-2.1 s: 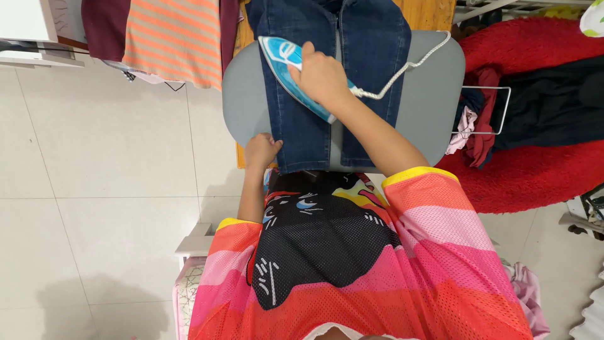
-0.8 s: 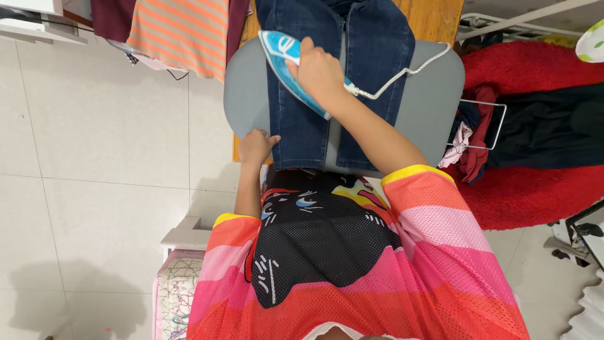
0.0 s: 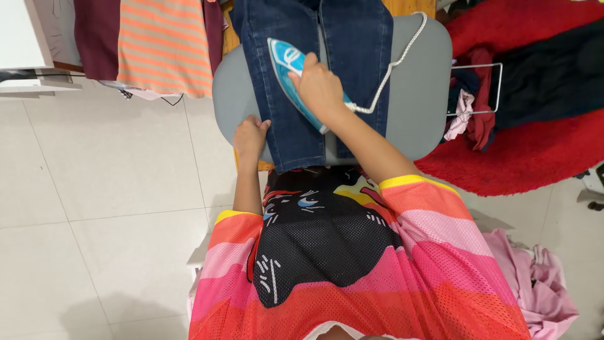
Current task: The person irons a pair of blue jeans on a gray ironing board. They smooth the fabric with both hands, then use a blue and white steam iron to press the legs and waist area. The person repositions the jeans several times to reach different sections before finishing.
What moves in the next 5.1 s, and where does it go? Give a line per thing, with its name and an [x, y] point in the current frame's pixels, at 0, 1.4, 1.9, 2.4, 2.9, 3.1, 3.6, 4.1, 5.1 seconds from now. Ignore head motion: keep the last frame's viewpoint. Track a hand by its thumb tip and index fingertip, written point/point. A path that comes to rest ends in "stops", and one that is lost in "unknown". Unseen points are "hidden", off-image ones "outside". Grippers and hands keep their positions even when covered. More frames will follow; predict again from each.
blue and white steam iron: [305, 83] [312, 78] [316, 76] [431, 94] [457, 96] [462, 94] [462, 90] [459, 90] [437, 27]
pair of blue jeans: [316, 68] [316, 68] [316, 68] [316, 68] [316, 68] [316, 68] [316, 68] [316, 68] [301, 71]
left hand: [269, 123]/[259, 129] [261, 99]/[245, 79] [260, 97]/[245, 77] [271, 99]/[262, 87] [314, 102]/[307, 92] [313, 104]/[306, 94] [315, 105]/[317, 91] [313, 105]/[315, 87] [254, 132]/[241, 133]
right hand: [289, 75]/[310, 69] [310, 65]/[332, 59] [316, 56]/[336, 52] [428, 78]/[449, 60] [457, 88]/[477, 72] [465, 86]/[486, 72] [476, 82]/[490, 74] [472, 86]/[488, 75] [364, 97]/[377, 83]

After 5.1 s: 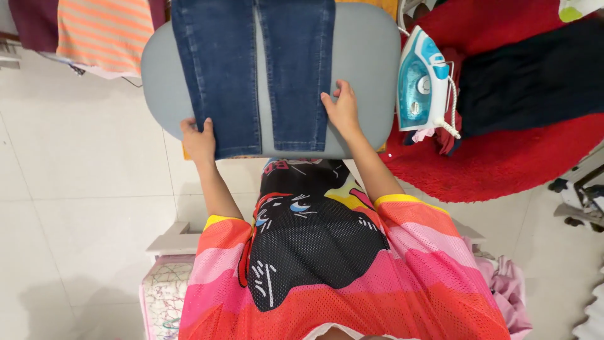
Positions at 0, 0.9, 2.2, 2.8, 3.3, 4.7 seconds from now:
pair of blue jeans: [255, 59] [265, 50] [264, 37] [254, 43] [257, 52] [244, 51]
left hand: [208, 119]/[195, 118] [226, 89]/[230, 85] [255, 112]/[240, 101] [293, 106]/[291, 107] [289, 127]/[284, 132] [249, 51]/[243, 49]
right hand: [324, 94]/[339, 81] [355, 80]/[357, 85] [356, 98]/[360, 97] [341, 91]/[345, 95] [337, 118]/[342, 122] [321, 28]/[326, 32]

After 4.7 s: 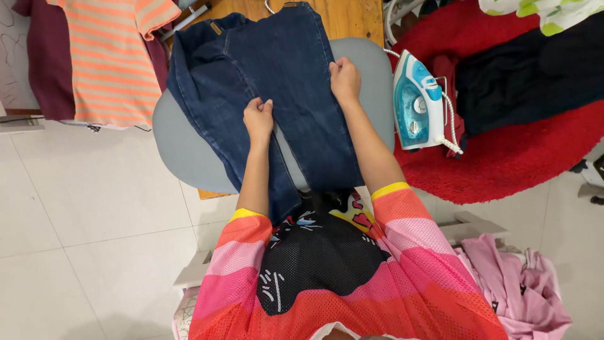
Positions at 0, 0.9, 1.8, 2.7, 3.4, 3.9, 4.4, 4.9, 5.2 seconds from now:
pair of blue jeans: [266, 102] [291, 113] [287, 109] [290, 118] [305, 113] [298, 113] [292, 113] stops
left hand: [269, 100]/[262, 99] [308, 137]/[299, 137] [302, 152]/[299, 155] [291, 156]/[291, 148] [249, 148]/[237, 149] [230, 156]/[229, 164] [232, 159]/[225, 160] [238, 167]/[236, 168] [238, 171]/[235, 172]
right hand: [332, 63]/[336, 66] [381, 111]/[382, 113] [367, 134]/[371, 134] [362, 138]/[366, 129] [303, 140]/[307, 137] [296, 154]/[300, 155] [286, 164]/[288, 160] [288, 172]/[290, 174] [290, 174]/[293, 175]

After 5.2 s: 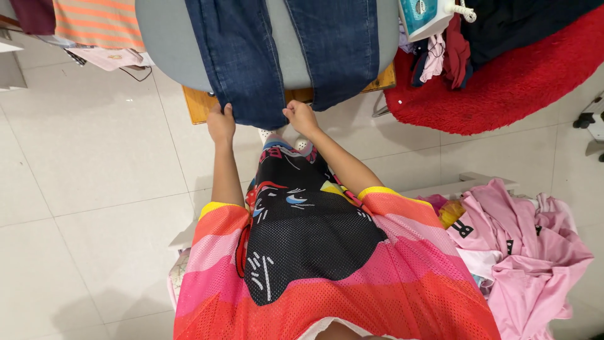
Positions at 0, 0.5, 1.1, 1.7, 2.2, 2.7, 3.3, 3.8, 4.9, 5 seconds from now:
pair of blue jeans: [281, 38] [297, 30] [313, 36] [313, 31] [308, 33] [307, 39] [304, 42] [304, 41] [316, 52] [315, 53]
left hand: [227, 104]/[224, 106] [213, 62]/[207, 53] outside outside [176, 4]/[174, 11] [219, 55]/[209, 66] [213, 58]/[204, 65] [281, 32]/[274, 29] [306, 38]/[312, 35] [300, 58]/[305, 59]
right hand: [284, 108]/[288, 110] [294, 40]/[295, 36] outside outside outside [284, 27]/[296, 30] [304, 29]/[304, 34] [291, 85]/[302, 84] [302, 103]/[304, 101] [302, 105]/[304, 106]

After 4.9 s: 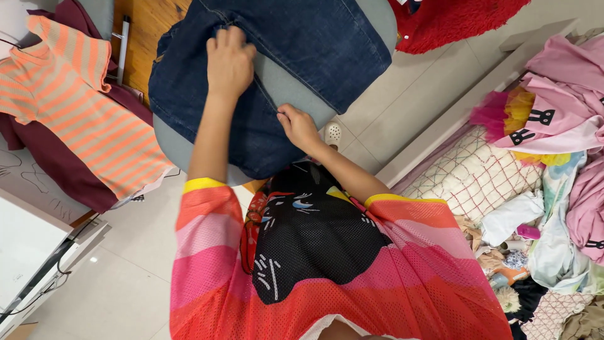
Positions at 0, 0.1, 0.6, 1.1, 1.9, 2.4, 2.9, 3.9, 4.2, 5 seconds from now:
pair of blue jeans: [262, 64] [263, 65] [260, 67] [259, 66] [262, 67] [259, 67] [257, 66] [255, 66] [259, 59] [271, 46]
left hand: [246, 59]/[250, 53] [253, 78]/[258, 76] [258, 101]/[261, 97] [257, 98]/[253, 90] [272, 121]/[275, 112] [275, 117]/[268, 109] [269, 112]/[263, 103] [273, 114]/[266, 102] [249, 91]/[252, 67] [198, 105]/[195, 102]
right hand: [277, 114]/[279, 111] [279, 116]/[283, 115] [280, 126]/[287, 124] [280, 126]/[288, 122] [294, 143]/[301, 132] [292, 137]/[299, 133] [291, 142]/[299, 135] [296, 142]/[309, 143] [280, 115]/[286, 102] [257, 61]/[269, 63]

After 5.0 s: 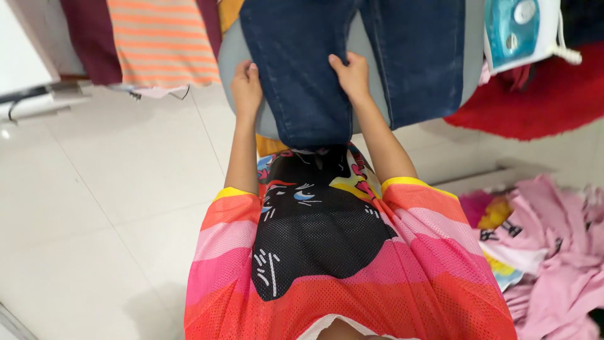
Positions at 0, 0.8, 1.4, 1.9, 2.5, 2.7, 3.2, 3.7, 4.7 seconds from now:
pair of blue jeans: [351, 52] [348, 41] [350, 42] [347, 45] [343, 47] [346, 48] [345, 45] [344, 42] [335, 42]
left hand: [252, 64]/[249, 59] [256, 61]/[255, 68] [249, 59]/[257, 56] [239, 47]/[244, 44] [234, 46]/[228, 48] [254, 52]/[239, 42] [336, 77]/[321, 53] [335, 77]/[330, 52] [332, 85]/[326, 68]
right hand: [331, 57]/[338, 65] [331, 45]/[323, 48] [329, 25]/[320, 29] [331, 18]/[319, 24] [341, 20]/[322, 28] [340, 20]/[319, 28] [337, 13]/[316, 22] [336, 3]/[321, 9] [306, 50]/[316, 10]

